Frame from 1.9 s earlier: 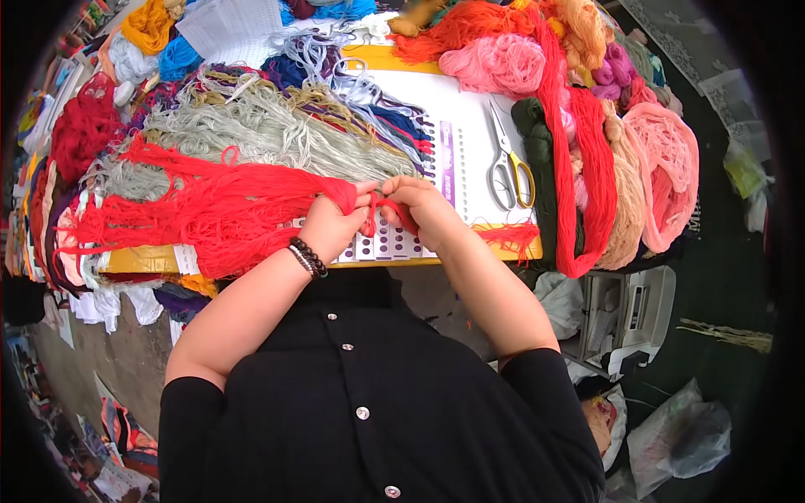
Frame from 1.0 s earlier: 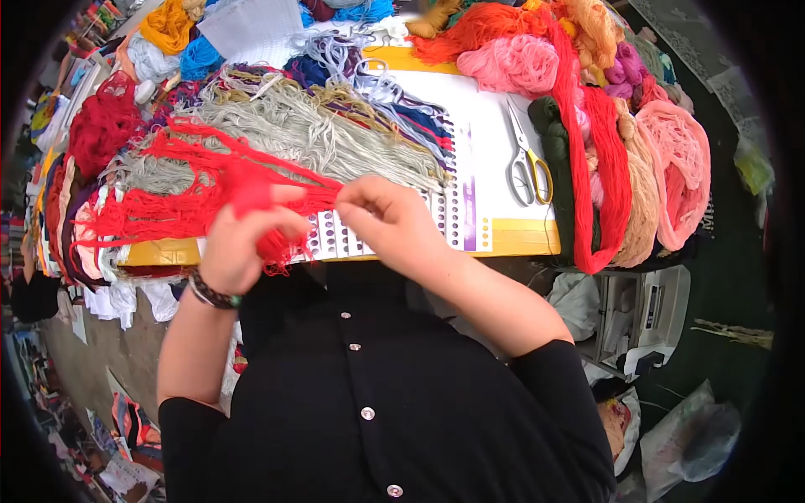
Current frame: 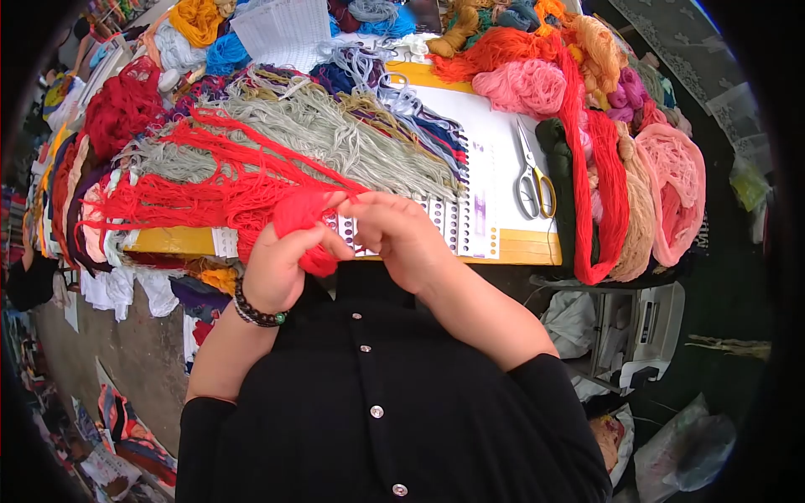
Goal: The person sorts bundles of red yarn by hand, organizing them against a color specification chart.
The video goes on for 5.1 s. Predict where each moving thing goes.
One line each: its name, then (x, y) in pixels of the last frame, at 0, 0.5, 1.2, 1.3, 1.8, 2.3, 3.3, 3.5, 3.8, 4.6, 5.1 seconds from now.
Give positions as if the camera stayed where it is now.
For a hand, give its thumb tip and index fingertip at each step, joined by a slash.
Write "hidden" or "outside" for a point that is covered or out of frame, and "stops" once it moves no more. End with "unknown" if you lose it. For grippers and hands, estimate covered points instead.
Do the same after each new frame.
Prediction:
large red yarn bundle: (287, 220) (284, 222) (284, 221) (285, 221) (288, 220) (262, 185) (326, 193) (326, 191) (327, 186) (330, 190) (333, 201)
thin bunch of red yarn strands: hidden hidden hidden hidden hidden (488, 202) (515, 220) (517, 220) (513, 221) (451, 222) (394, 201)
left hand: (314, 227)/(336, 200) (330, 226)/(346, 205) (326, 231)/(342, 207) (329, 234)/(345, 205) (334, 224)/(352, 212) (137, 162)/(139, 145) (424, 201)/(424, 199) (422, 203)/(419, 198) (415, 198)/(412, 189) (424, 198)/(427, 181) (342, 156)/(353, 155)
right hand: (359, 207)/(356, 215) (339, 226)/(340, 236) (348, 224)/(350, 233) (348, 223)/(350, 233) (344, 228)/(347, 233) (631, 197)/(628, 196) (439, 202)/(436, 216) (437, 198)/(437, 215) (437, 200)/(435, 204) (451, 200)/(444, 197) (441, 202)/(435, 202)

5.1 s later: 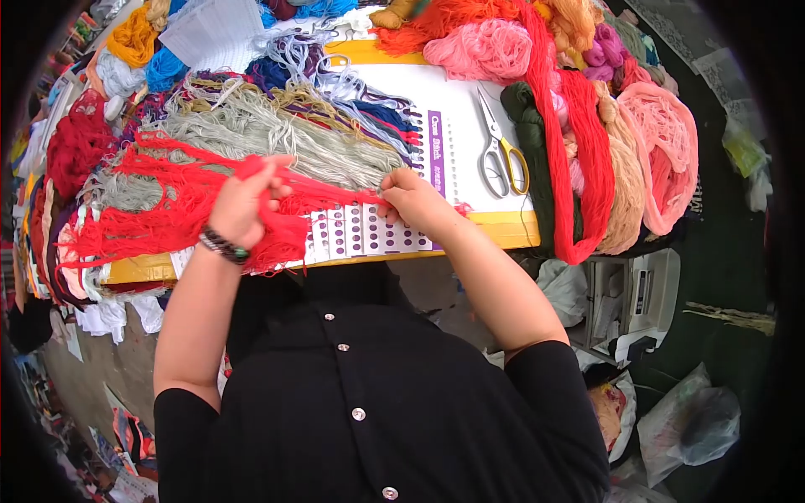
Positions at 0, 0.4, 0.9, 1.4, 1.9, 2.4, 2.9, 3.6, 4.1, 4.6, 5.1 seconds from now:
large red yarn bundle: (268, 214) (230, 222) (234, 249) (226, 252) (207, 250) (213, 255) (215, 258) (223, 251) (222, 253) (216, 224) (227, 201)
thin bunch of red yarn strands: (346, 195) (276, 167) (248, 167) (248, 167) (248, 167) (248, 167) (248, 167) (248, 167) (248, 167) hidden hidden
thin bunch of red yarn strands: hidden hidden hidden hidden hidden hidden hidden hidden (276, 238) (356, 173) (474, 172)
left hand: (269, 164)/(283, 159) (157, 161)/(168, 147) (268, 261)/(283, 208) (259, 263)/(275, 219) (225, 259)/(239, 222) (246, 270)/(265, 226) (246, 260)/(263, 237) (255, 268)/(267, 221) (252, 266)/(269, 229) (143, 232)/(145, 193) (115, 182)/(124, 157)
right hand: (389, 195)/(384, 194) (381, 202)/(378, 195) (267, 251)/(263, 258) (259, 258)/(256, 256) (291, 220)/(284, 223) (255, 262)/(254, 264) (259, 265)/(254, 257) (257, 259)/(257, 263) (260, 262)/(258, 260) (468, 165)/(464, 164) (630, 156)/(627, 158)

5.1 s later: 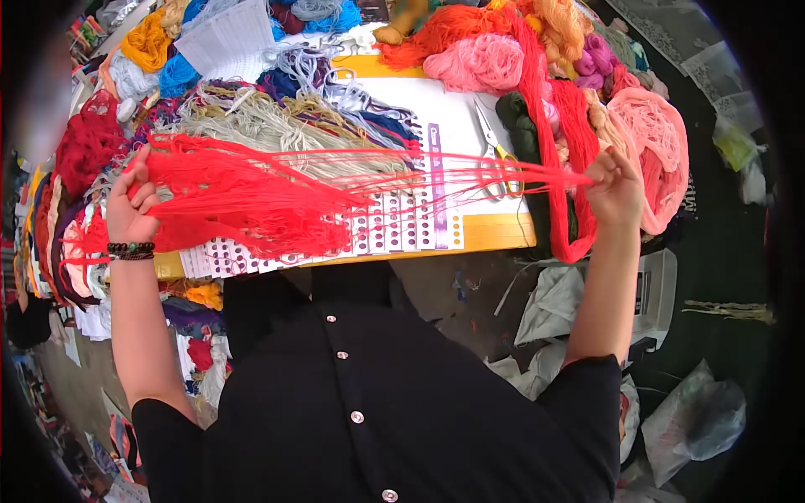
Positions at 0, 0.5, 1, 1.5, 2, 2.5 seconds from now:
large red yarn bundle: (239, 201) (202, 224) (171, 240) (179, 244) (68, 351) outside
thin bunch of red yarn strands: (472, 174) (481, 222) (560, 235) (564, 230) (537, 157) (198, 144)
left hand: (131, 175)/(140, 153) (83, 230)/(87, 224) (54, 222)/(60, 217) (69, 215)/(74, 205) unknown
right hand: (614, 152)/(611, 154) (627, 207)/(627, 209) (684, 198)/(682, 202) (655, 214)/(656, 216) (623, 42)/(622, 50) outside

